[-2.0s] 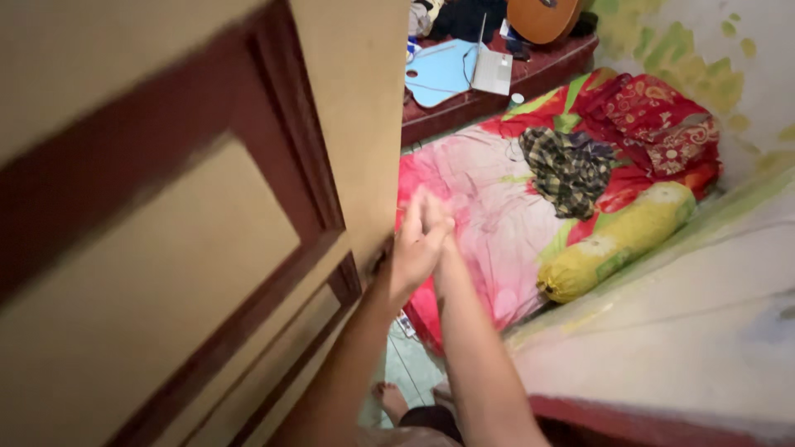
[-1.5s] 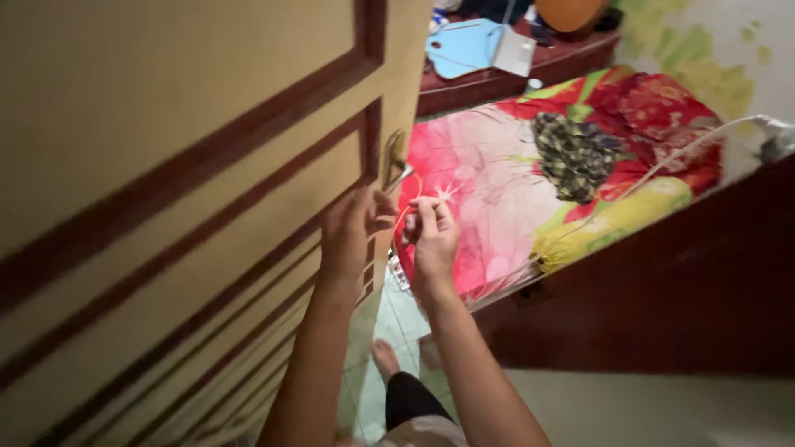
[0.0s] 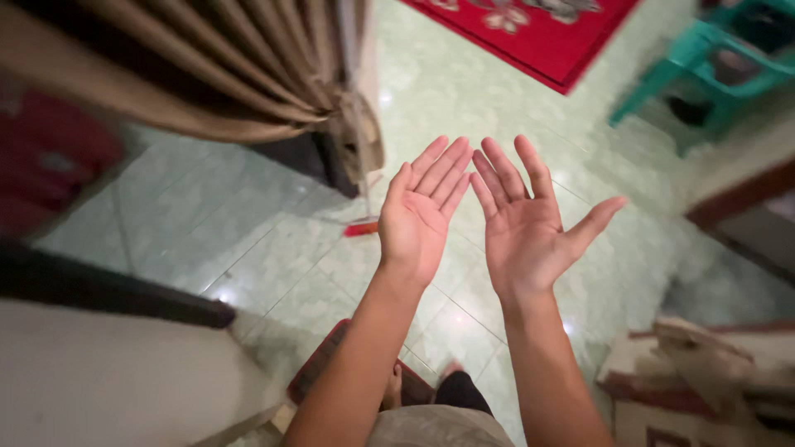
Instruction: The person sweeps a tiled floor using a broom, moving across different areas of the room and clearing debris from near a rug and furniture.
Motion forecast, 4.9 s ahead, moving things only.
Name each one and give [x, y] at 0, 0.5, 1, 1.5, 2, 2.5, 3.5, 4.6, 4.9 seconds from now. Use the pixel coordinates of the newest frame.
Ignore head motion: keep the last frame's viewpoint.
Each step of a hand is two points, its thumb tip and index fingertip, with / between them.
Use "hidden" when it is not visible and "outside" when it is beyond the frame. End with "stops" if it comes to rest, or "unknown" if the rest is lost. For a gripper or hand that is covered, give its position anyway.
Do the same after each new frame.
broom with red bristles and white handle: [358, 130] [358, 130] [365, 16] [293, 76] [123, 235] [78, 270] [96, 268] [126, 221] [125, 194]
left hand: [405, 162]/[448, 136] [328, 24]/[333, 3] [366, 9]/[345, 5] [330, 94]/[313, 80] [203, 209]/[193, 205] [194, 239]/[192, 236] [208, 238]/[202, 235] [217, 221]/[211, 213] [218, 200]/[216, 194]
right hand: [625, 200]/[515, 137] outside outside outside [104, 104]/[142, 119] [45, 100]/[84, 133] [101, 106]/[130, 134] [125, 120]/[149, 143] [126, 96]/[145, 120]

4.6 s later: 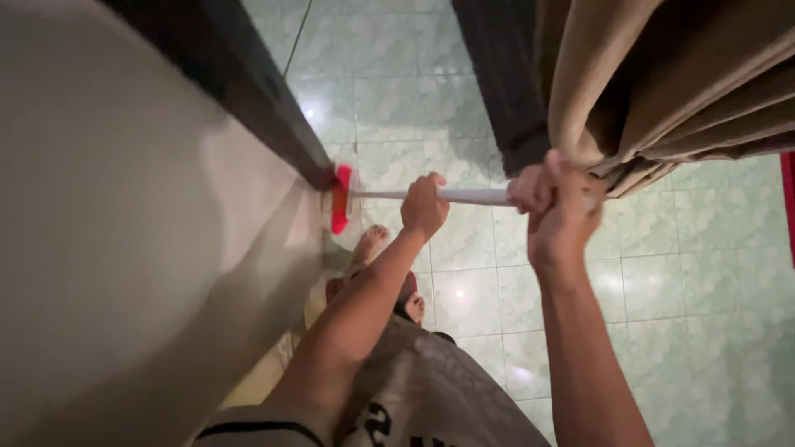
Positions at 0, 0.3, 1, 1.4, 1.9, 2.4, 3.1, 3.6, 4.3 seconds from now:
broom with red bristles and white handle: [402, 195] [413, 147] [518, 206] [536, 212] [606, 210] [629, 196] [547, 213] [610, 256] [541, 290]
left hand: [442, 197]/[443, 184] [454, 167]/[458, 158] [549, 235]/[550, 237] [529, 253]/[547, 241] [554, 210]/[558, 211] [589, 251]/[597, 243] [526, 258]/[536, 251] [616, 296]/[609, 291] [548, 303]/[561, 296]
right hand: [558, 154]/[552, 206] [571, 94]/[557, 142] outside [732, 285]/[697, 302] outside/[755, 296] outside/[768, 312] [777, 311]/[726, 322] outside [767, 355]/[745, 399]

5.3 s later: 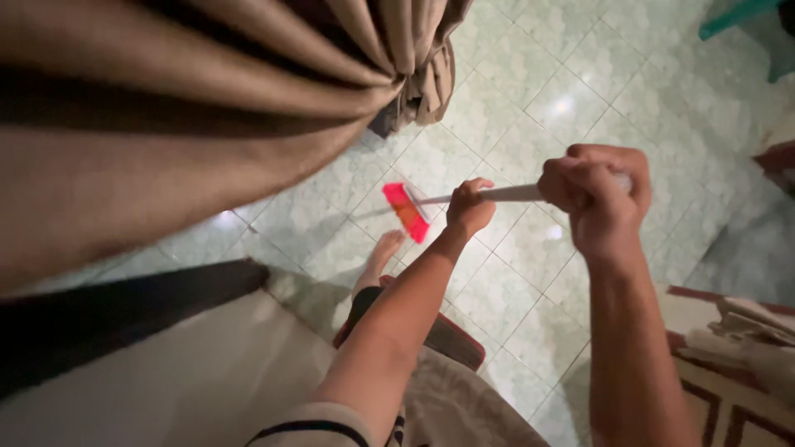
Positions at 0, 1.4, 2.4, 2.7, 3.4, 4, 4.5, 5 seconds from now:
broom with red bristles and white handle: [447, 199] [436, 77] [450, 106] [508, 72] [501, 273] [504, 254] [549, 167] [542, 275]
left hand: [487, 197]/[491, 189] [460, 120]/[468, 110] [467, 160]/[479, 153] [524, 131]/[544, 118] [564, 328]/[548, 325] [512, 303]/[502, 300] [526, 223]/[531, 222] [526, 356]/[527, 354]
right hand: [576, 165]/[597, 202] outside/[643, 15] [644, 24]/[610, 71] outside/[685, 47] outside [768, 313]/[702, 348] [783, 230]/[692, 269] outside

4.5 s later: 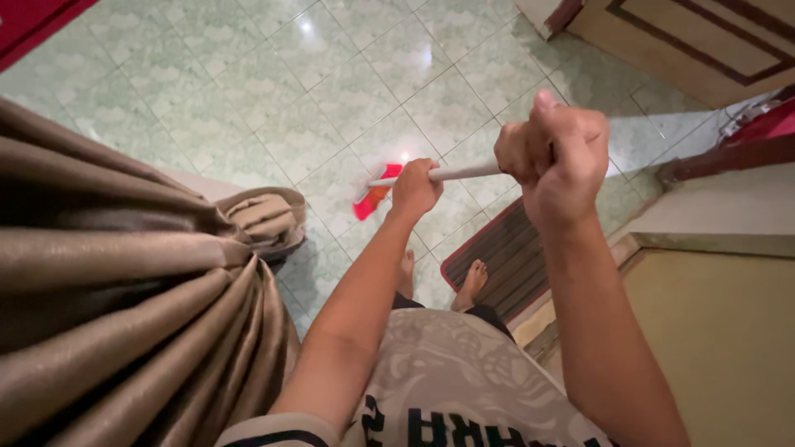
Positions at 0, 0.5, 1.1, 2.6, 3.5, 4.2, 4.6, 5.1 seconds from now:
broom with red bristles and white handle: [397, 181] [505, 228] [460, 174] [690, 167] [509, 55] [427, 29] outside [714, 16]
left hand: [437, 179]/[437, 173] [571, 236]/[569, 230] [491, 190]/[491, 185] [657, 206]/[661, 199] [524, 101]/[529, 95] [476, 66]/[480, 52] [460, 41]/[456, 26] [742, 66]/[744, 61]
right hand: [553, 97]/[560, 167] outside [739, 145]/[691, 207] outside outside/[770, 2] outside outside outside

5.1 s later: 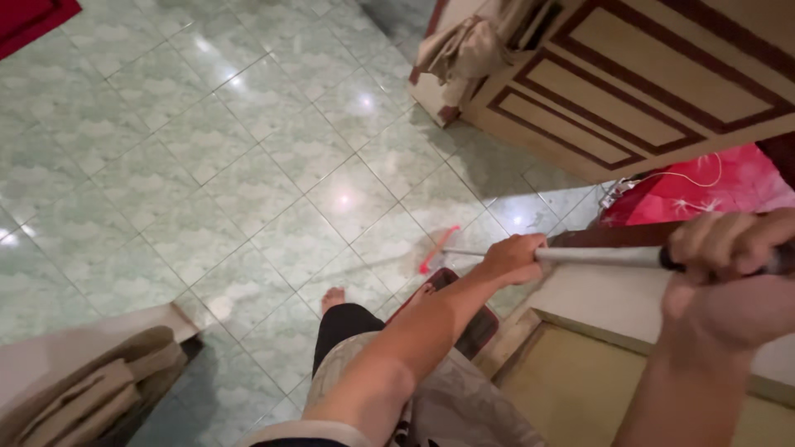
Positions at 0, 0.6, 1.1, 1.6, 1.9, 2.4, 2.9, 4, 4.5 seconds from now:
broom with red bristles and white handle: [484, 255] [421, 186] [415, 104] [212, 51] [246, 4] outside outside outside outside
left hand: [538, 262]/[541, 253] [437, 199]/[436, 192] [468, 117]/[470, 109] [292, 76]/[287, 65] [324, 16]/[321, 9] outside outside outside outside
right hand: outside/[754, 267] [650, 152]/[628, 200] outside outside outside outside outside outside outside

